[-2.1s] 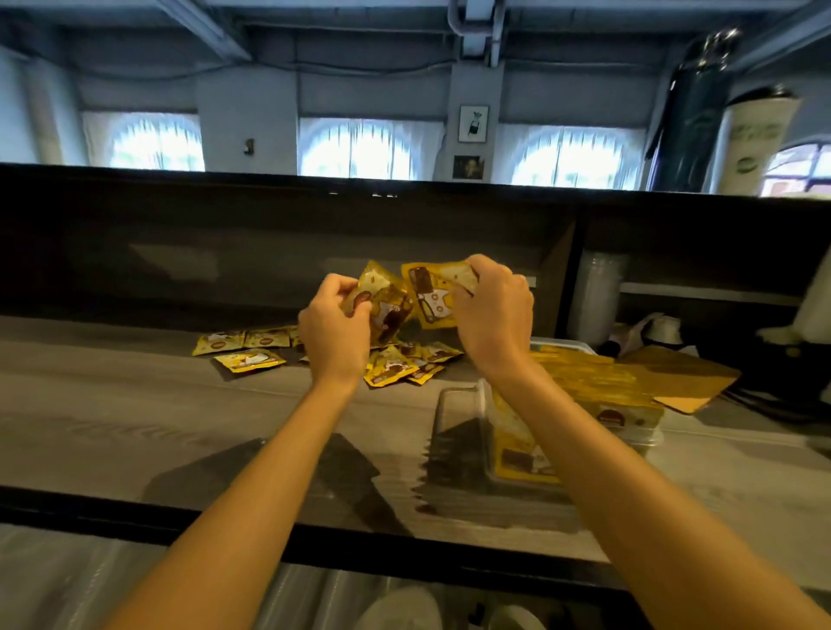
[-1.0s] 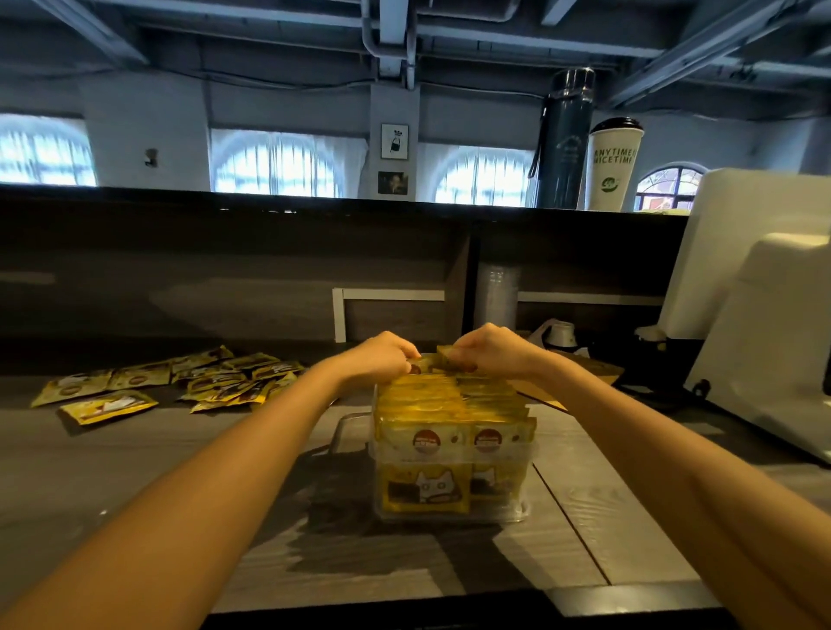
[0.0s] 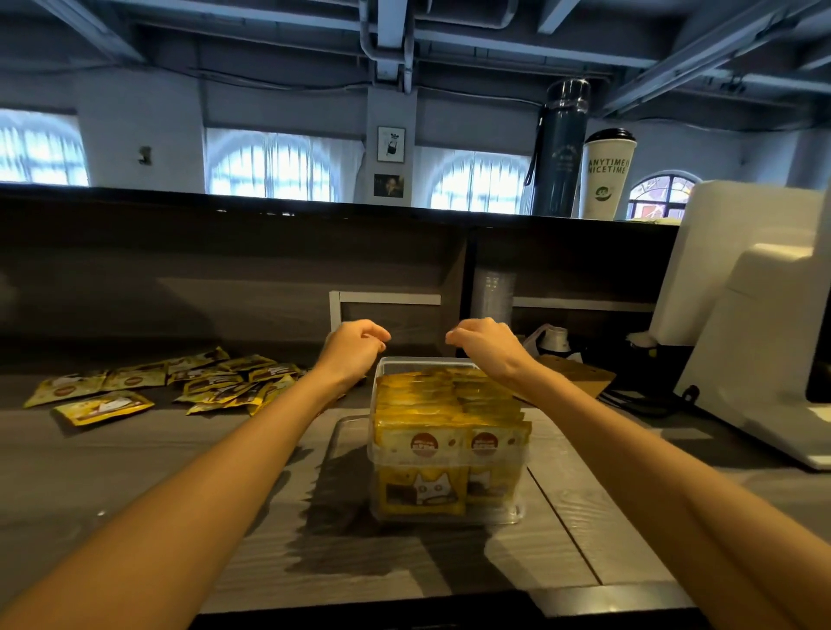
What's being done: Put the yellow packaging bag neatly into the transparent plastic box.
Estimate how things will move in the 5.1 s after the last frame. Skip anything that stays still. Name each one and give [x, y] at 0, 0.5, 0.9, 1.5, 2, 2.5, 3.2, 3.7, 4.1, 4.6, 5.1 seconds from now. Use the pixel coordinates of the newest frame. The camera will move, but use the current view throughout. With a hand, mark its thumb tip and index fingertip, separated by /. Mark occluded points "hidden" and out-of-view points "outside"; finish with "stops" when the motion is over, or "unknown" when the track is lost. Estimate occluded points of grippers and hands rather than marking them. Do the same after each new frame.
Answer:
yellow snack packet: hidden hidden [221, 402] [234, 416] [233, 431] [198, 427] [284, 297] [420, 330] [420, 363] [418, 370] [414, 376]
yellow snack packet: [269, 395] [269, 395] [281, 401] [274, 424] [257, 455] [263, 463] [358, 305] [465, 338] [464, 350] [457, 359] [465, 373]
left hand: [373, 337]/[390, 334] [230, 388]/[246, 376] [240, 423]/[240, 394] [219, 414]/[212, 444] [227, 434]/[204, 409] [186, 419]/[184, 405] [265, 297]/[271, 284] [405, 331]/[415, 322] [413, 361]/[421, 365] [408, 363]/[420, 372] [401, 350]/[413, 362]
right hand: [447, 330]/[444, 340] [291, 385]/[290, 370] [258, 429]/[273, 403] [275, 425]/[286, 429] [258, 441]/[281, 417] [268, 442]/[278, 415] [371, 282]/[362, 288] [478, 326]/[470, 315] [487, 334]/[472, 325] [470, 342]/[451, 345] [454, 362]/[452, 365]

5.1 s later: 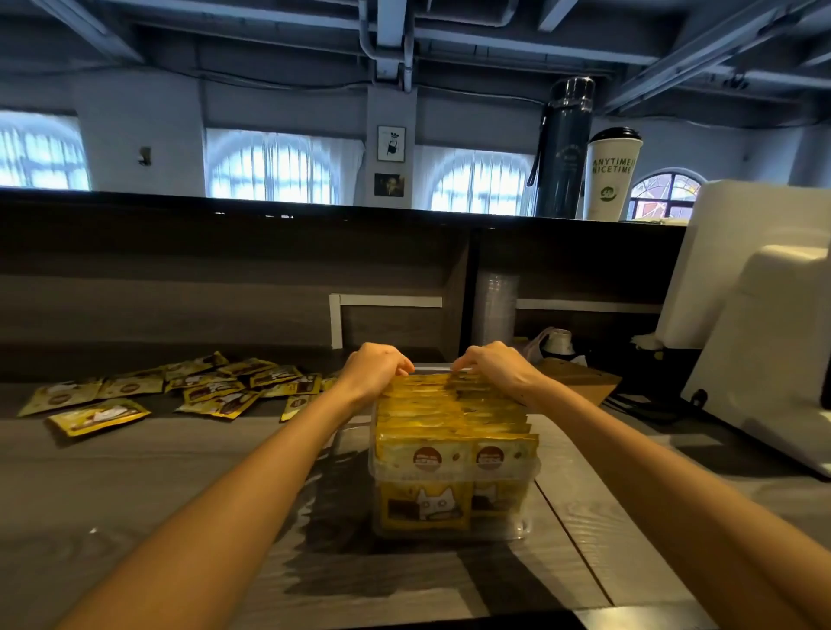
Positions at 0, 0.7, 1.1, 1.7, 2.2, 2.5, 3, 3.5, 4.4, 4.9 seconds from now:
yellow snack packet: [221, 405] [221, 405] [221, 405] [221, 437] [219, 447] [173, 406] [252, 330] [412, 334] [420, 377] hidden
yellow snack packet: [297, 407] [297, 407] [300, 405] [283, 427] [267, 442] [250, 446] [305, 323] [466, 323] [465, 378] hidden
left hand: [402, 356]/[414, 368] [198, 407]/[211, 398] [234, 425]/[230, 409] [230, 428]/[195, 414] [218, 454]/[181, 434] [163, 399]/[140, 397] [234, 327]/[240, 324] [390, 322]/[407, 306] [406, 370]/[412, 382] [258, 339]/[265, 327]
right hand: [456, 368]/[454, 370] [271, 405]/[284, 384] [286, 422]/[308, 400] [276, 438]/[293, 419] [261, 453]/[298, 408] [266, 406]/[285, 400] [339, 291]/[334, 279] [484, 314]/[490, 307] [462, 360]/[458, 375] [317, 320]/[316, 300]

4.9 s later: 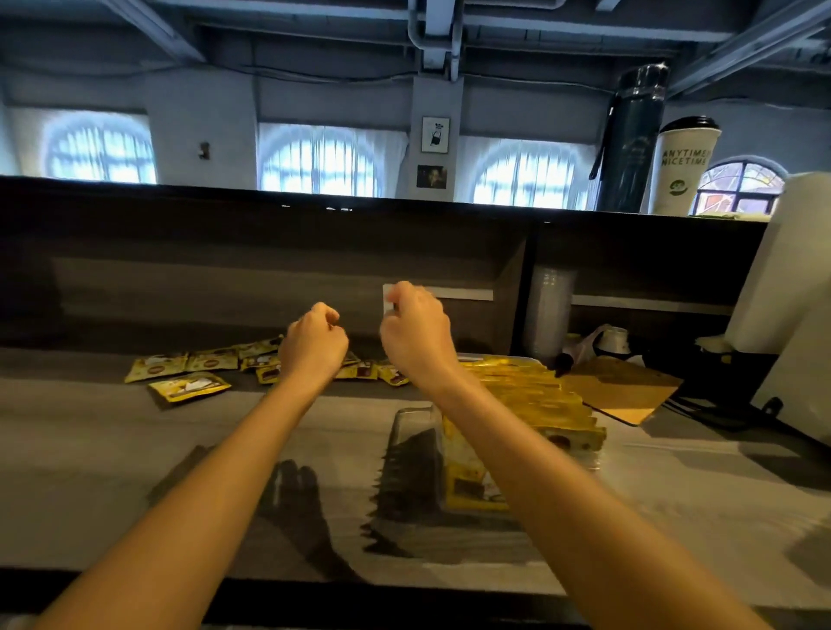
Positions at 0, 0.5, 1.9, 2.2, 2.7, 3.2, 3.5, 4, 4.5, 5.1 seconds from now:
yellow snack packet: [269, 374] [278, 370] [238, 459] [263, 411] [274, 402] [318, 360] [326, 352] [441, 309] [468, 327] [473, 355]
yellow snack packet: [356, 372] [339, 372] [336, 404] [339, 402] [338, 398] [354, 372] [378, 337] [535, 308] [520, 325] [511, 349]
left hand: [330, 324]/[335, 313] [287, 392]/[275, 364] [269, 434]/[237, 404] [254, 367]/[247, 372] [254, 388]/[254, 387] [301, 378]/[297, 353] [331, 340]/[322, 314] [434, 294]/[434, 277] [456, 328]/[455, 310] [459, 350]/[470, 354]
right hand: [388, 309]/[386, 290] [329, 393]/[348, 364] [330, 398]/[357, 376] [342, 377]/[355, 372] [349, 377]/[356, 366] [343, 355]/[336, 363] [370, 329]/[354, 345] [557, 301]/[550, 287] [530, 338]/[528, 327] [529, 363]/[523, 353]

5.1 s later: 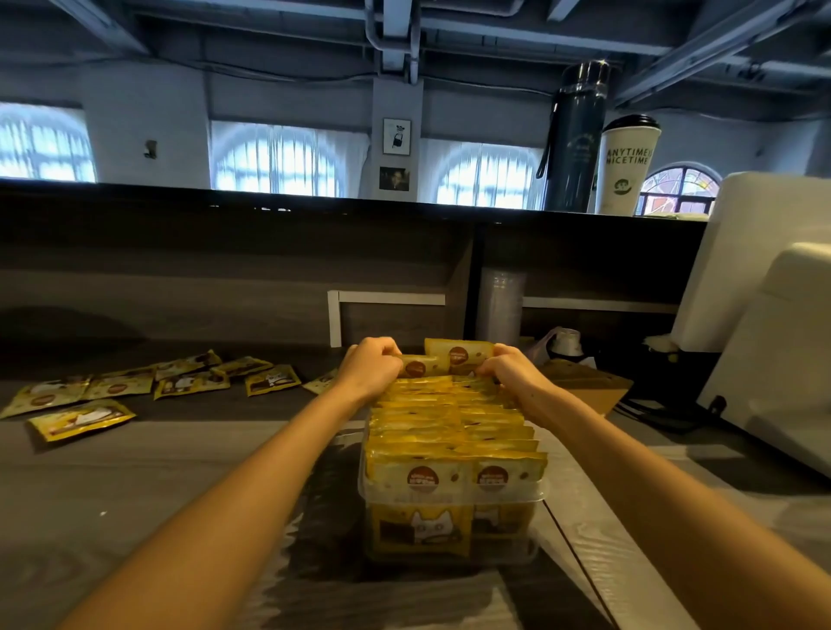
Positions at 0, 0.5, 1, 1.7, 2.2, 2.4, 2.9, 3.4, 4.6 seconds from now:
yellow snack packet: [414, 369] [410, 382] [415, 382] [412, 388] hidden hidden hidden hidden hidden
yellow snack packet: [458, 359] [454, 376] [455, 371] [451, 376] hidden hidden hidden hidden hidden
yellow snack packet: [81, 421] [81, 421] [81, 421] [81, 421] [81, 421] [81, 421] [92, 418] [112, 424] [167, 523]
yellow snack packet: [191, 383] [191, 383] [191, 383] [191, 383] [191, 383] [191, 383] [191, 383] [188, 385] [290, 479]
yellow snack packet: [45, 396] [45, 396] [45, 396] [45, 396] [45, 396] [45, 396] [45, 396] [53, 393] [176, 449]
yellow snack packet: [119, 384] [119, 384] [119, 384] [119, 384] [119, 384] [119, 384] [119, 384] [120, 379] [233, 460]
left hand: [399, 364]/[411, 368] [416, 373]/[427, 373] [410, 378]/[429, 381] [423, 375]/[431, 398] [354, 356]/[380, 365] [259, 369]/[285, 378] [99, 418]/[94, 396] [115, 402]/[94, 414] [184, 516]/[162, 450]
right hand: [476, 374]/[470, 363] [429, 356]/[437, 374] [473, 367]/[467, 369] [447, 366]/[445, 379] [422, 341]/[420, 349] [310, 331]/[303, 329] [177, 414]/[199, 390] [166, 394]/[174, 381] [269, 455]/[282, 422]

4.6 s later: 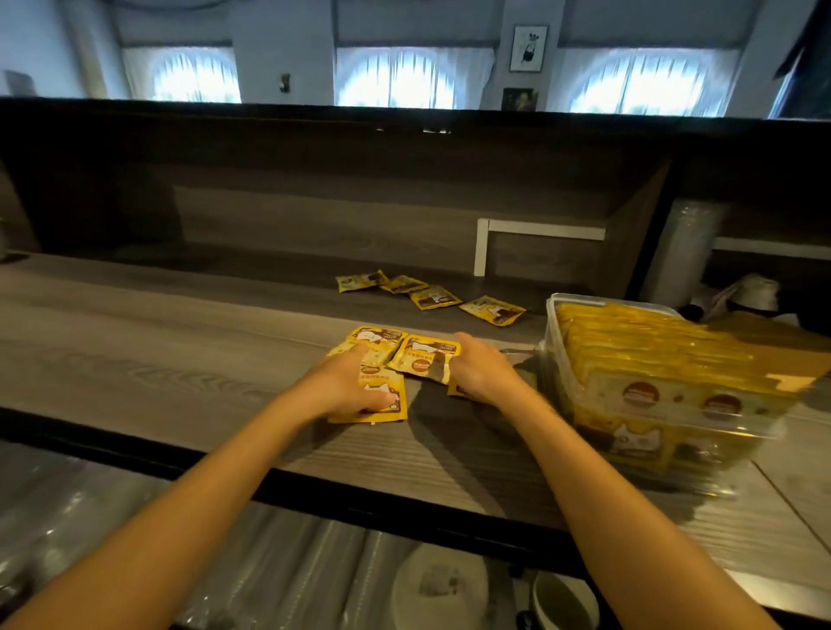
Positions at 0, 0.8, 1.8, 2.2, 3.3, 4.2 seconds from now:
yellow snack packet: [373, 397] [377, 367] [422, 288] [552, 233] [593, 310] hidden
yellow snack packet: [467, 382] [465, 404] [482, 292] [618, 216] [634, 311] hidden
yellow snack packet: [426, 357] [449, 348] stops
left hand: [393, 393]/[367, 341] [370, 351]/[364, 340] [410, 274]/[406, 267] [516, 225]/[530, 214] [568, 301]/[581, 317] [380, 310]/[401, 301]
right hand: [455, 358]/[459, 333] [431, 386]/[483, 363] [498, 247]/[487, 251] [651, 189]/[645, 171] [648, 302]/[623, 306] [479, 302]/[461, 297]

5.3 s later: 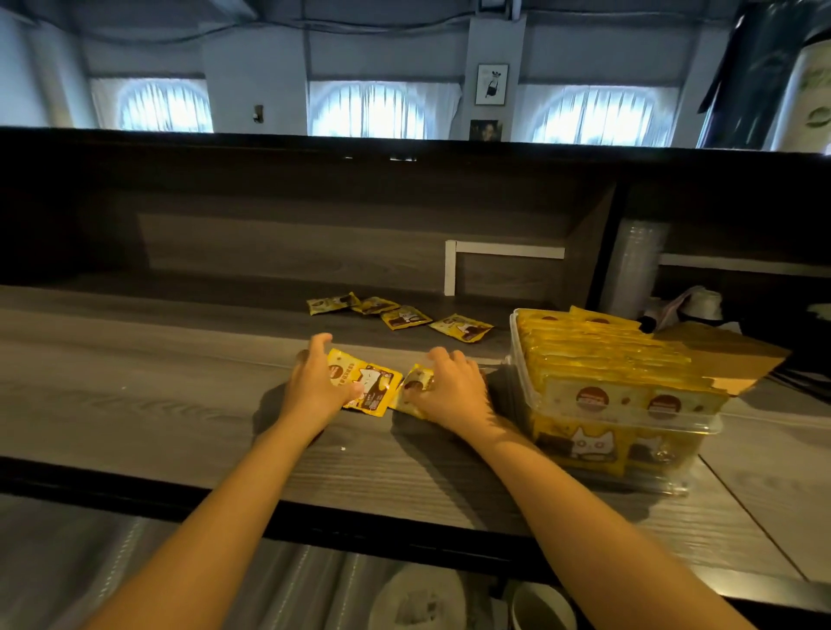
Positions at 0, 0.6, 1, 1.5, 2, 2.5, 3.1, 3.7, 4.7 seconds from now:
yellow snack packet: [362, 383] [335, 338] [416, 264] [551, 262] [562, 292] [554, 311] [546, 309] stops
yellow snack packet: [417, 391] [429, 374] [490, 270] [615, 251] [615, 290] [602, 305] stops
yellow snack packet: [405, 317] [405, 317] [405, 317] [405, 317] [405, 317] [405, 317] [405, 317] [405, 317] [370, 338]
yellow snack packet: [461, 327] [461, 327] [461, 327] [461, 327] [461, 327] [461, 327] [461, 327] [461, 327] [438, 338]
left hand: [363, 387]/[330, 337] [325, 336]/[321, 329] [394, 263]/[395, 253] [528, 258]/[541, 239] [544, 278]/[560, 272] [548, 299]/[548, 302] [511, 282]/[522, 275] [359, 337]/[364, 320] [374, 361]/[371, 355]
right hand: [408, 386]/[428, 353] [414, 350]/[405, 331] [495, 228]/[496, 222] [633, 235]/[621, 222] [625, 275]/[610, 263] [604, 303]/[590, 300] [590, 278]/[578, 269] [411, 344]/[430, 319] [414, 367]/[428, 355]

